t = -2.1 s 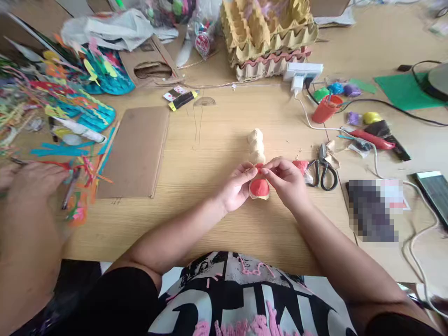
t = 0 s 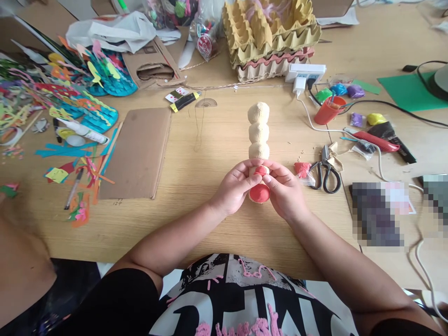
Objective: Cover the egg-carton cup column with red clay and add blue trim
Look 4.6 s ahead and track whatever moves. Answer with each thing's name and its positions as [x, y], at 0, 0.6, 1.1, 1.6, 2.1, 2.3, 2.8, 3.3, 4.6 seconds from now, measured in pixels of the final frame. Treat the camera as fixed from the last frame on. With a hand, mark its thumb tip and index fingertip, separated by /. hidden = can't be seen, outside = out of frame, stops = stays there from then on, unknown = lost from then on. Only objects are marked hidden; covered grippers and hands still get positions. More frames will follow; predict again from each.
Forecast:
left hand: [263, 172]/[259, 164] [263, 173]/[258, 166] [263, 171]/[259, 166] [261, 169]/[258, 165] [259, 170]/[254, 165] [260, 170]/[251, 169] stops
right hand: [261, 174]/[259, 162] [258, 178]/[257, 162] [260, 173]/[257, 163] [261, 171]/[259, 163] [269, 170]/[267, 164] [269, 171]/[271, 166] [277, 167]/[272, 167] [270, 171]/[273, 169] [269, 171]/[271, 170]

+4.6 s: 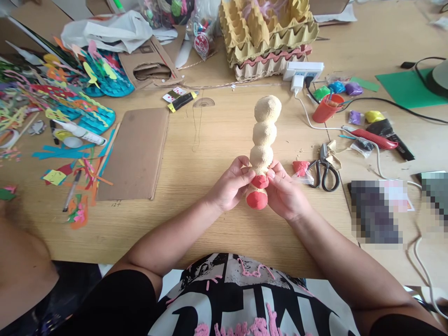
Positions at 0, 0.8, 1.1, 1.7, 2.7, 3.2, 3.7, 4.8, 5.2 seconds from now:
right hand: [267, 170]/[269, 169] [265, 167]/[257, 175] [261, 172]/[258, 178] [262, 171]/[259, 174] [259, 177]/[258, 180] stops

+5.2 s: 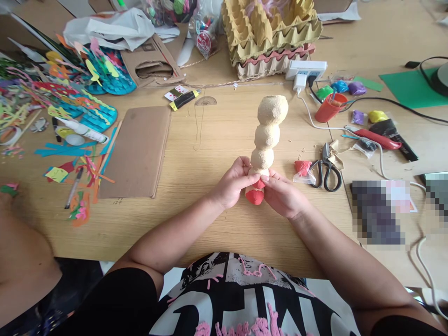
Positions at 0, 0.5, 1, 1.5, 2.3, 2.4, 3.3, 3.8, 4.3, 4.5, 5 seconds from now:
egg-carton cup column with red clay: [264, 149] [258, 160] [257, 159] [259, 161] [258, 159] [258, 159] [262, 153] stops
left hand: [263, 172]/[251, 167] [262, 167]/[245, 161] [260, 162]/[246, 162] [264, 167]/[246, 165] [265, 169]/[245, 165] [265, 171]/[245, 165] [257, 164]/[247, 161] [258, 166]/[244, 162] [258, 167]/[247, 160] [260, 169]/[244, 160] [261, 171]/[246, 162]
right hand: [262, 174]/[261, 182] [266, 163]/[257, 169] [261, 167]/[262, 177] [254, 178]/[264, 181] [262, 169]/[263, 178] [261, 171]/[263, 179] [265, 169]/[264, 175] [267, 166]/[270, 179] [264, 169]/[261, 174] [265, 168]/[260, 172] [256, 176]/[262, 179]

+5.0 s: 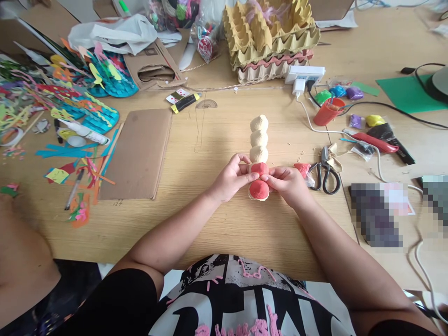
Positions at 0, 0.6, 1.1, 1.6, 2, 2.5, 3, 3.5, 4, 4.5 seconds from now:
egg-carton cup column with red clay: [259, 157] [258, 150] [265, 150] stops
left hand: [261, 173]/[246, 164] [259, 172]/[245, 163] [260, 175]/[247, 164] [258, 171]/[253, 169] [255, 169]/[249, 168] [258, 169]/[249, 169] [261, 173]/[249, 170] [261, 175]/[254, 167] [263, 179]/[255, 171] [257, 169]/[258, 167]
right hand: [255, 178]/[261, 181] [262, 177]/[259, 175] [266, 173]/[263, 179] [265, 173]/[266, 183] [269, 172]/[268, 183] [266, 170]/[265, 181] [263, 173]/[264, 183] [265, 176]/[262, 181] [261, 180]/[262, 186] [266, 172]/[262, 181]

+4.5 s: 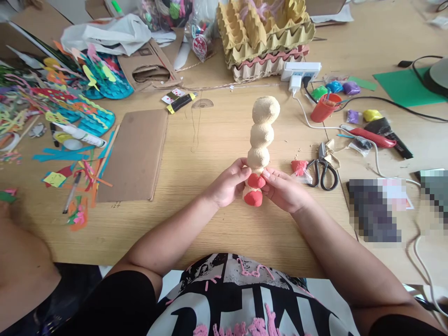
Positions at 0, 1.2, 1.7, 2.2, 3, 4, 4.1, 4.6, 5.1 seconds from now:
left hand: [253, 167]/[255, 165] [259, 176]/[249, 160] [252, 162]/[248, 160] [256, 168]/[252, 161] [259, 172]/[253, 164] [262, 176]/[252, 166] [255, 165]/[253, 161] [251, 161]/[253, 161] [255, 166]/[253, 160]

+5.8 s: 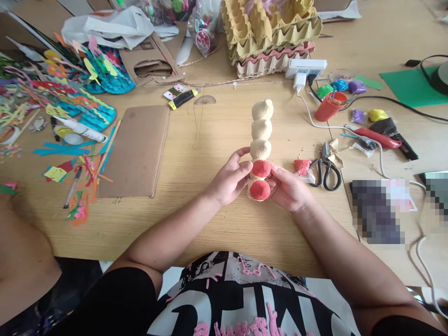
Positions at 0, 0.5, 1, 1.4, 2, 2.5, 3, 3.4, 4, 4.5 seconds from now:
left hand: [256, 161]/[253, 151] [255, 164]/[255, 152] [256, 162]/[255, 156] [255, 160]/[256, 156] [256, 161]/[258, 156] [256, 164]/[257, 154] [257, 162]/[255, 155] [259, 164]/[252, 148] [262, 175]/[247, 142] [261, 172]/[248, 140]
right hand: [270, 163]/[270, 174] [272, 164]/[269, 175] [270, 169]/[265, 176] [269, 170]/[261, 173] [268, 169]/[264, 177] [270, 168]/[264, 180] [272, 162]/[265, 175] [262, 169]/[261, 172] [258, 172]/[258, 176] [262, 172]/[260, 173]

